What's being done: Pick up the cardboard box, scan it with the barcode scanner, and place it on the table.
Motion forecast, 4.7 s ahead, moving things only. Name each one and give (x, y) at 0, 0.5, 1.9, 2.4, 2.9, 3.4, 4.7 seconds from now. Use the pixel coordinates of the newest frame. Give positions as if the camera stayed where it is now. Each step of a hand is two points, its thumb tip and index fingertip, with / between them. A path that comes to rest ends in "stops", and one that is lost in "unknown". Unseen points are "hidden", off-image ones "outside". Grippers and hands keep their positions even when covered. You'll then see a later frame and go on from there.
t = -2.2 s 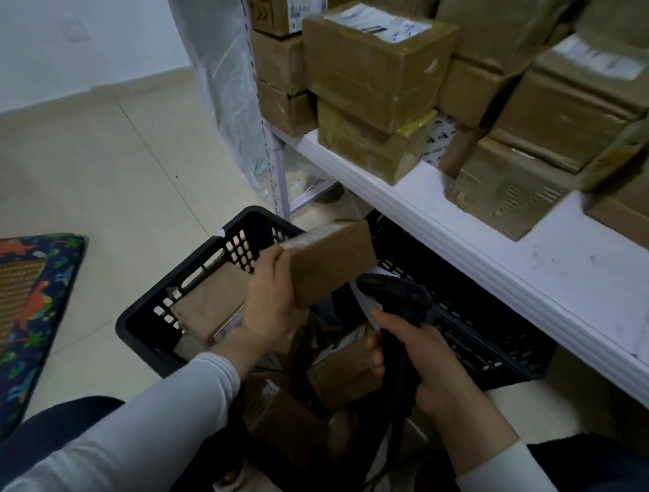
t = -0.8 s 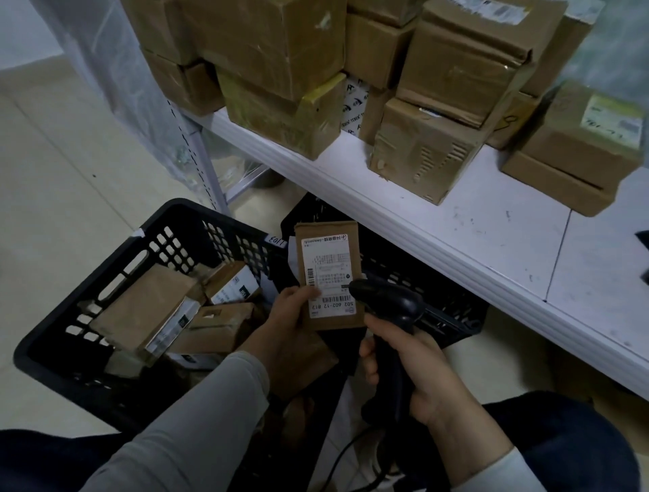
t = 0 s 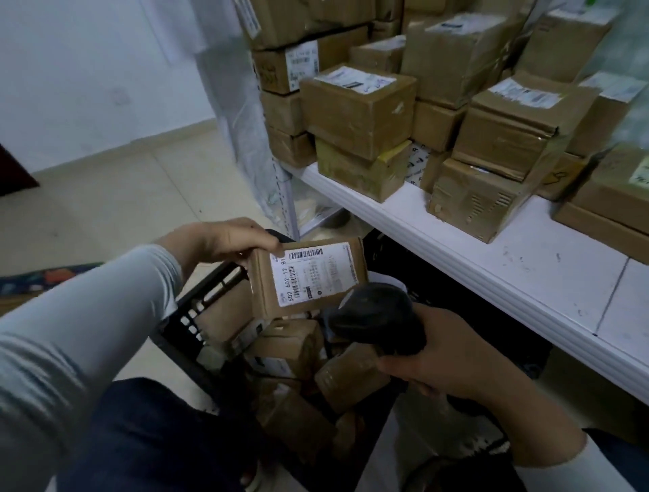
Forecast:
black barcode scanner: (380, 327) (382, 319) (535, 179) (480, 240) (445, 279) (420, 307) (392, 303)
cardboard box with white label: (307, 278) (277, 274) (348, 15) (362, 22) (369, 26) stops
cardboard box labeled 032: (352, 375) (352, 375) (352, 375) (352, 375) (352, 375) (352, 375) (307, 310)
left hand: (284, 254)/(284, 263) (280, 243)/(274, 241) outside/(307, 23) unknown
right hand: (377, 357)/(386, 341) (375, 356)/(388, 333) (469, 198)/(476, 190) unknown

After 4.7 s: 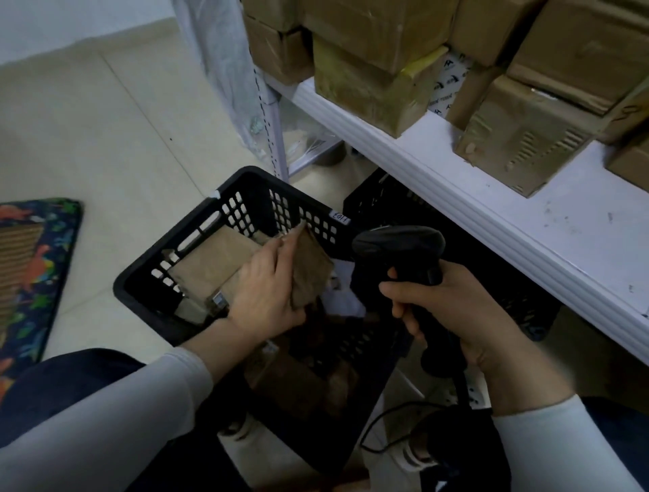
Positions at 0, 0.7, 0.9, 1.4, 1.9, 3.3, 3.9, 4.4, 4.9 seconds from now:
black barcode scanner: (413, 276) (374, 284) (369, 290) (396, 269) (445, 283) outside outside (633, 313) (419, 312)
cardboard box labeled 032: (299, 269) (253, 305) (263, 285) (302, 274) (307, 237) outside outside outside outside
left hand: (306, 311)/(291, 230) (262, 335)/(245, 260) (277, 295)/(243, 253) (280, 277)/(292, 255) (274, 254)/(272, 220) outside outside (486, 248)/(490, 244) (291, 349)/(272, 348)
right hand: (379, 284)/(386, 284) (342, 294)/(351, 292) (336, 295)/(341, 301) (358, 271)/(358, 262) (392, 281)/(396, 282) outside outside (566, 318)/(566, 301) (387, 327)/(389, 316)

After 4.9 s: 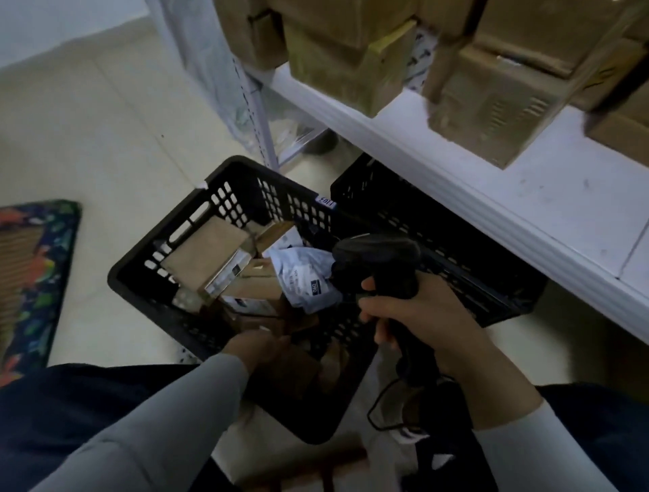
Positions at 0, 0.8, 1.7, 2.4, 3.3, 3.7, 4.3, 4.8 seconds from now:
black barcode scanner: (390, 284) (392, 281) (389, 300) (563, 227) outside (521, 241) (338, 242) (313, 240)
cardboard box marked 4-1-4: (287, 367) (282, 287) (285, 231) (341, 124) outside outside stops
left hand: (282, 332)/(264, 332) (270, 280)/(267, 285) (257, 230)/(258, 221) (286, 139)/(297, 137) outside outside (210, 246)/(197, 267) (197, 245)/(198, 263)
right hand: (360, 300)/(362, 290) (357, 295)/(359, 287) (376, 342)/(404, 357) (478, 247)/(486, 250) (602, 196)/(610, 191) (467, 247)/(469, 246) (315, 257)/(320, 256) (293, 256)/(297, 253)

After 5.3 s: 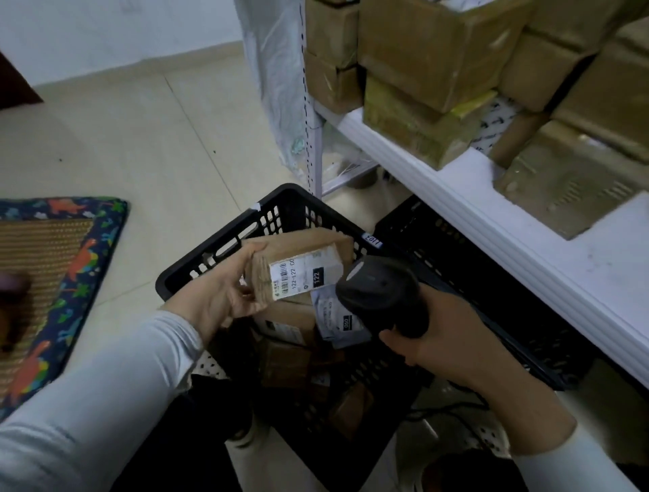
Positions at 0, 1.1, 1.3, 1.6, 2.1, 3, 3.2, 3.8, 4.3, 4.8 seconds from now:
black barcode scanner: (387, 302) outside outside outside outside (408, 319) (405, 318) (411, 327) (412, 320) (409, 327)
cardboard box labeled 122: (299, 265) (525, 233) outside outside outside (622, 253) stops
cardboard box labeled 070: (286, 323) (286, 323) (286, 323) (286, 323) (286, 323) (286, 323) (286, 323) (275, 305) (288, 307) (293, 249)
left hand: (273, 245)/(272, 277) (498, 186)/(459, 237) (642, 212)/(610, 269) outside outside (304, 332)/(302, 296) (310, 337)/(317, 293) (307, 320)/(316, 292) (301, 330)/(319, 290) (286, 235)/(284, 222)
right hand: (378, 330)/(387, 313) outside outside outside outside (380, 333)/(386, 325) (378, 332)/(384, 326) (384, 342)/(389, 334) (386, 334)/(392, 325) (369, 342)/(375, 336)

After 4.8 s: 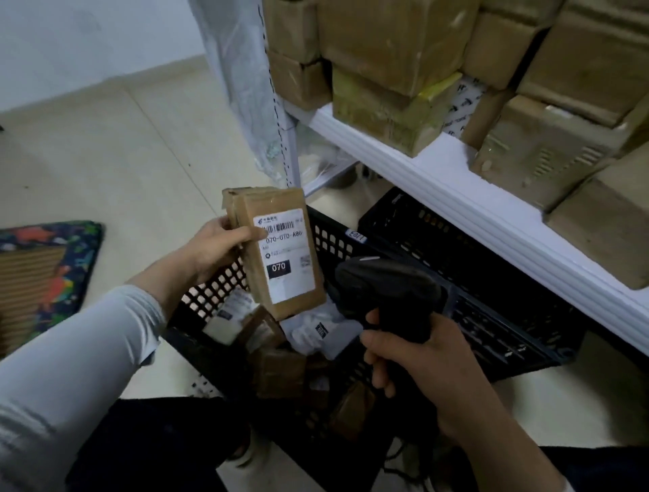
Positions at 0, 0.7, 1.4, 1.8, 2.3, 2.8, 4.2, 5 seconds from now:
black barcode scanner: (400, 314) (553, 376) (647, 400) outside outside outside (410, 306) (507, 371)
cardboard box labeled 070: (276, 252) (315, 223) (347, 216) (397, 218) (646, 226) outside hidden outside
small taped cardboard box with red writing: (280, 373) (280, 373) (280, 373) (280, 373) hidden hidden (279, 364) (324, 234)
left hand: (266, 237)/(263, 224) (324, 205)/(314, 185) (395, 205)/(358, 175) (459, 185)/(408, 179) outside outside (301, 360)/(294, 341) (309, 285)/(275, 223)
right hand: (360, 335)/(366, 328) (472, 388)/(480, 390) (562, 411)/(553, 427) outside outside outside (379, 318)/(388, 322) (456, 358)/(447, 396)

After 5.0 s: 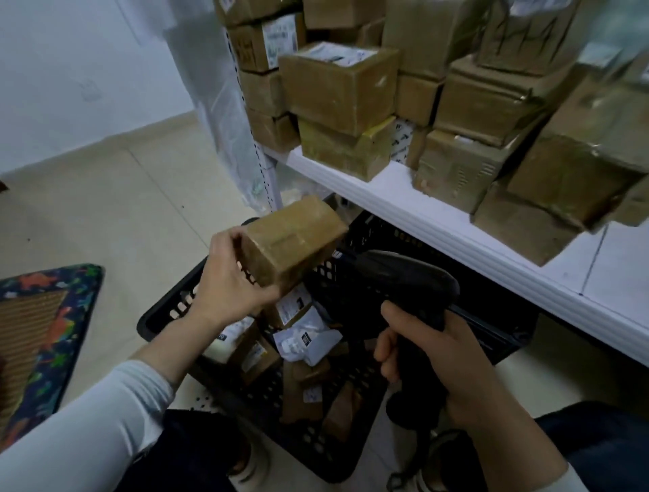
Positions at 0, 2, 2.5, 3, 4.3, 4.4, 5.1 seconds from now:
black barcode scanner: (414, 314) hidden hidden hidden outside hidden hidden
small taped cardboard box with red writing: (292, 241) hidden hidden hidden outside hidden hidden

